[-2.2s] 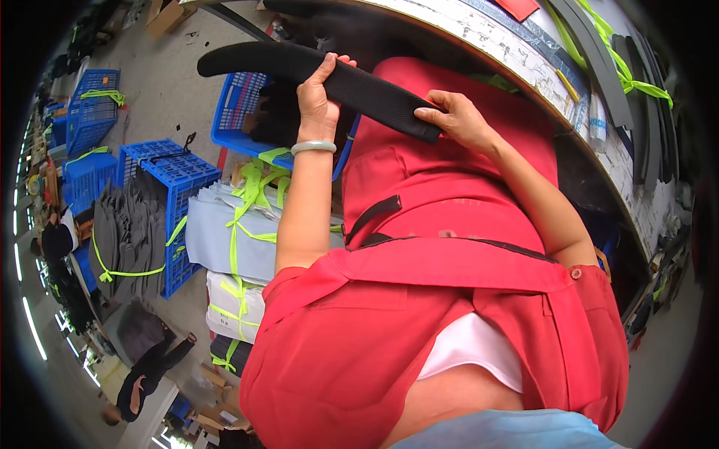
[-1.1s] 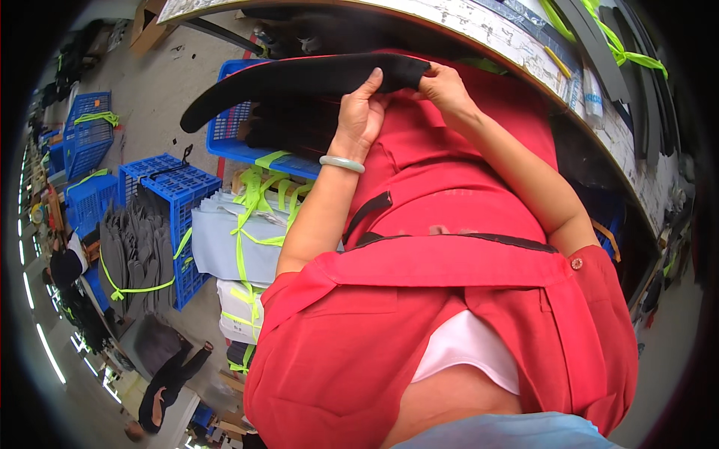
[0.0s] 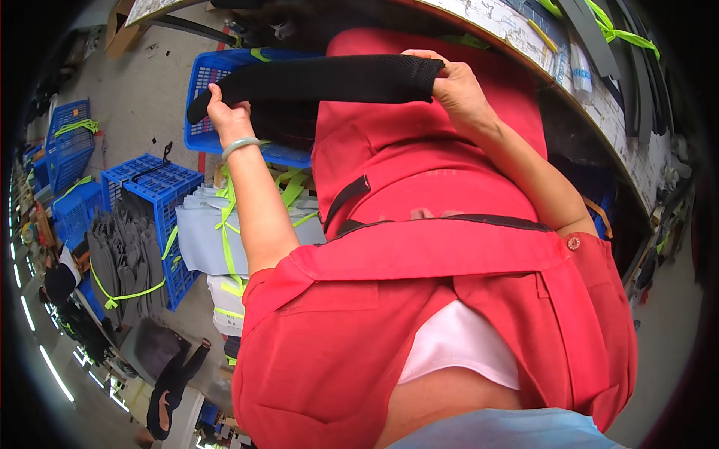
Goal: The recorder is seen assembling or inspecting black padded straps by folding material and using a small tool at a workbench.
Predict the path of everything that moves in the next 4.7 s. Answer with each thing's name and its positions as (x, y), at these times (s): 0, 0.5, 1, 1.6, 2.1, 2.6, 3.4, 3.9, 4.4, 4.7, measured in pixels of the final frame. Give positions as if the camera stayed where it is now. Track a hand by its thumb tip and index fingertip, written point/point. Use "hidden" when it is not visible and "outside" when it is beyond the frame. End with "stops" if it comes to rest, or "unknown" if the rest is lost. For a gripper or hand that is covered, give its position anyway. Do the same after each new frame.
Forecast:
black padded strap: (315, 77) (320, 72) (278, 44) (254, 74) hidden hidden hidden hidden hidden hidden
red and black fabric strap sleeve: outside outside outside outside outside outside (433, 31) (438, 26) outside outside
gray foam padding strip: (589, 31) (589, 31) (589, 31) (589, 31) (589, 31) (589, 31) (589, 31) outside (516, 74) (509, 60)
left hand: (210, 81)/(221, 78) (226, 75)/(241, 68) (367, 69)/(370, 61) (319, 105)/(314, 96) (318, 142)/(320, 142) (304, 112)/(306, 107) outside outside outside outside
right hand: (409, 76)/(401, 64) (416, 74)/(405, 68) (384, 66)/(389, 71) (371, 82)/(369, 85) (386, 87)/(381, 87) outside (566, 68)/(577, 47) (546, 72)/(558, 39) (452, 55)/(447, 11) (394, 7)/(388, 4)

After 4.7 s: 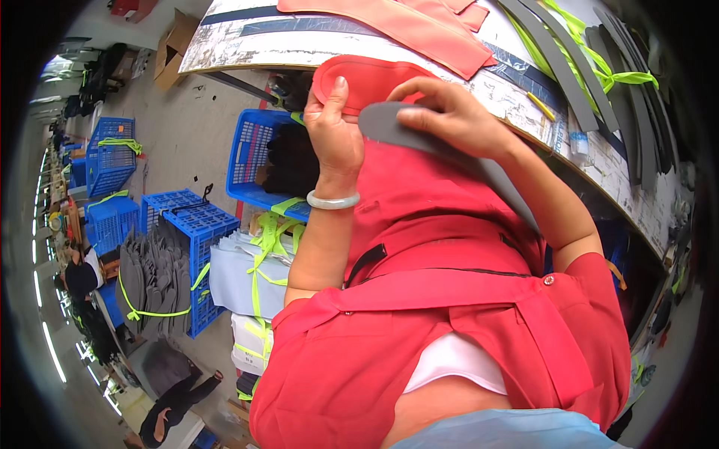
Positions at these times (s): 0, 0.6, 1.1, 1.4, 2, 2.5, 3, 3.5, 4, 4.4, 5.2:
red and black fabric strap sleeve: (384, 79) (368, 72) (384, 99) (409, 108) (416, 116) (385, 126) (353, 94) (335, 108) (367, 119) (350, 125) (357, 114)
gray foam padding strip: (477, 165) (466, 178) (471, 197) (478, 200) (475, 200) (469, 198) (459, 196) (465, 199) (487, 218) (474, 207) (477, 218)
left hand: (331, 77)/(339, 63) (312, 99)/(349, 73) (342, 107)/(374, 91) (370, 133)/(385, 129) (376, 142)/(391, 134) (371, 133)/(372, 125) (330, 124)/(367, 75) (394, 95)/(416, 89) (387, 103)/(401, 106) (391, 105)/(394, 110) (395, 114)/(404, 108)
right hand: (401, 114)/(399, 106) (370, 99)/(391, 94) (381, 122)/(387, 115) (376, 149)/(397, 137) (382, 160)/(386, 149) (395, 136)/(395, 131) (384, 123)/(374, 108) (404, 103)/(404, 61) (420, 164)/(399, 138) (404, 153)/(396, 139) (412, 166)/(401, 146)

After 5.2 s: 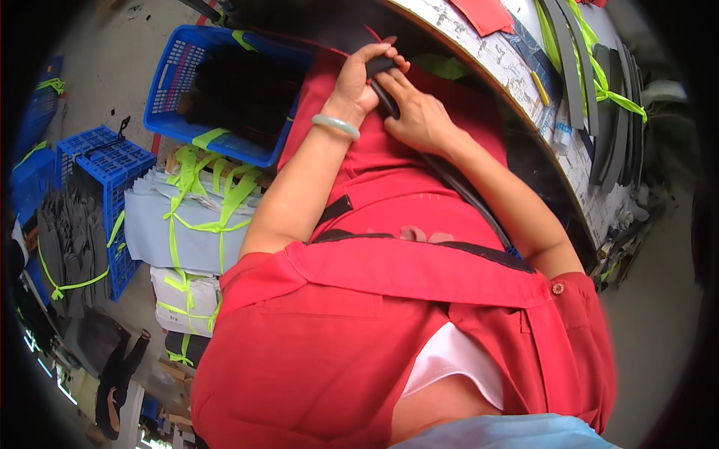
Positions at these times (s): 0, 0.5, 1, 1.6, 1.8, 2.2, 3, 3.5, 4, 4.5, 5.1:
gray foam padding strip: (449, 176) (443, 153) (443, 158) (441, 168) (438, 146) (439, 154) (432, 144) (386, 91) (381, 89) stops
left hand: (383, 42)/(392, 40) (377, 39)/(383, 34) (372, 36)/(384, 38) (365, 35)/(384, 40) (378, 36)/(384, 36) (367, 32)/(385, 37) (368, 32)/(376, 34) (358, 27)/(383, 37) (373, 38)/(384, 36) (374, 34)/(381, 33) (357, 28)/(379, 34)

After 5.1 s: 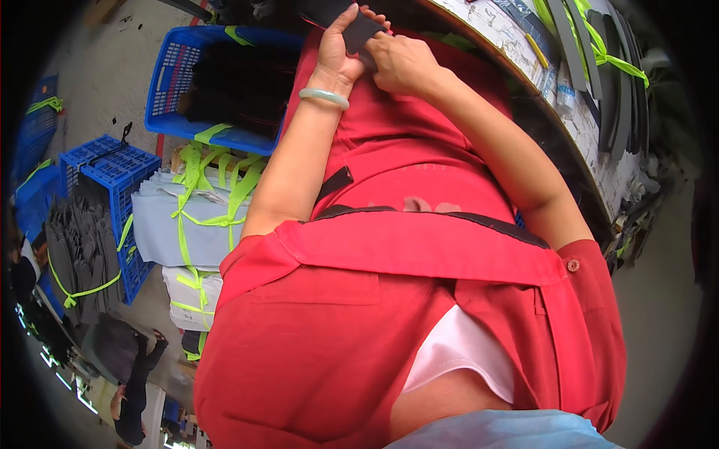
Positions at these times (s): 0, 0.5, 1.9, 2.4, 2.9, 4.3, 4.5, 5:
red and black fabric strap sleeve: (334, 12) (337, 8) (344, 21) (326, 12) (284, 16) outside outside (273, 8)
left hand: (342, 8)/(364, 10) (362, 11)/(376, 14) (328, 4)/(361, 5) (325, 8)/(371, 10) (321, 24)/(337, 21) (372, 29)/(376, 21) (337, 26)/(343, 21) (343, 30)/(350, 29)
right hand: (385, 72)/(373, 53) (387, 54)/(366, 41) (393, 67)/(366, 44) (373, 48)/(356, 38) (362, 73)/(345, 67) outside (380, 55)/(374, 33) (397, 44)/(404, 37)

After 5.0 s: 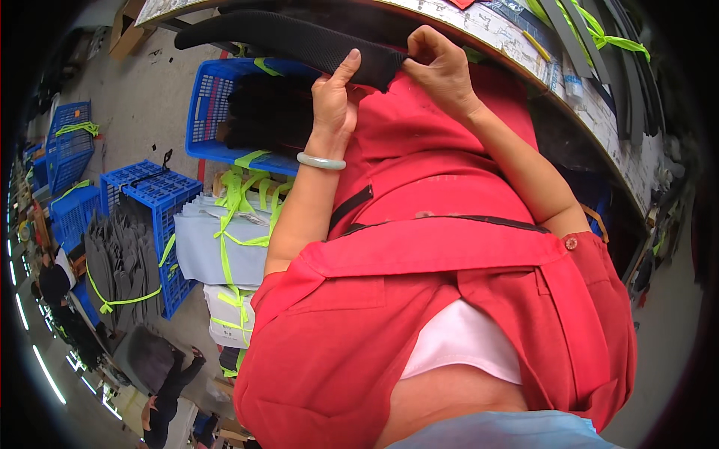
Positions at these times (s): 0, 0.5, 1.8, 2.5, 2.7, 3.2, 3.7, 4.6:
red and black fabric strap sleeve: (292, 37) (295, 47) outside (395, 48) (399, 59) (410, 77) (417, 97) (373, 36)
left hand: (356, 51)/(363, 50) (368, 66)/(364, 57) outside (367, 28)/(357, 11) (370, 34)/(363, 19) (379, 44)/(369, 29) (378, 57)/(367, 40) (328, 84)/(352, 79)
right hand: (406, 58)/(411, 51) (396, 104)/(400, 109) unknown

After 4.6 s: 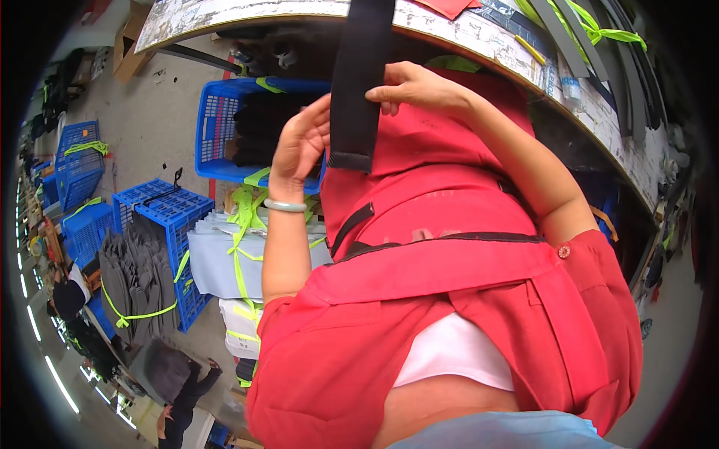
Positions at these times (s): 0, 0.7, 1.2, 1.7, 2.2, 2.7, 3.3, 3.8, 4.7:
red and black fabric strap sleeve: (363, 56) (293, 85) (307, 109) (216, 108) (344, 176) (349, 182) (351, 185) (362, 178) (373, 146)
yellow-handled awl: (530, 51) (530, 51) (530, 51) (530, 51) (530, 51) (530, 51) (530, 51) (530, 51) (463, 96)
left hand: (324, 110)/(347, 101) (310, 73)/(321, 70) (255, 69)/(261, 70) (157, 36)/(168, 38) (380, 115)/(378, 111) (387, 111)/(382, 119) (390, 122)/(385, 130) (392, 97)/(401, 94) (396, 92)/(400, 88)
right hand: (366, 93)/(371, 98) (353, 115)/(360, 118) (379, 148)/(381, 147) (378, 121)/(380, 114) (341, 65)/(350, 64) (353, 72)/(364, 84) (387, 59)/(385, 84) (480, 38)/(479, 36) (436, 89)/(427, 88)

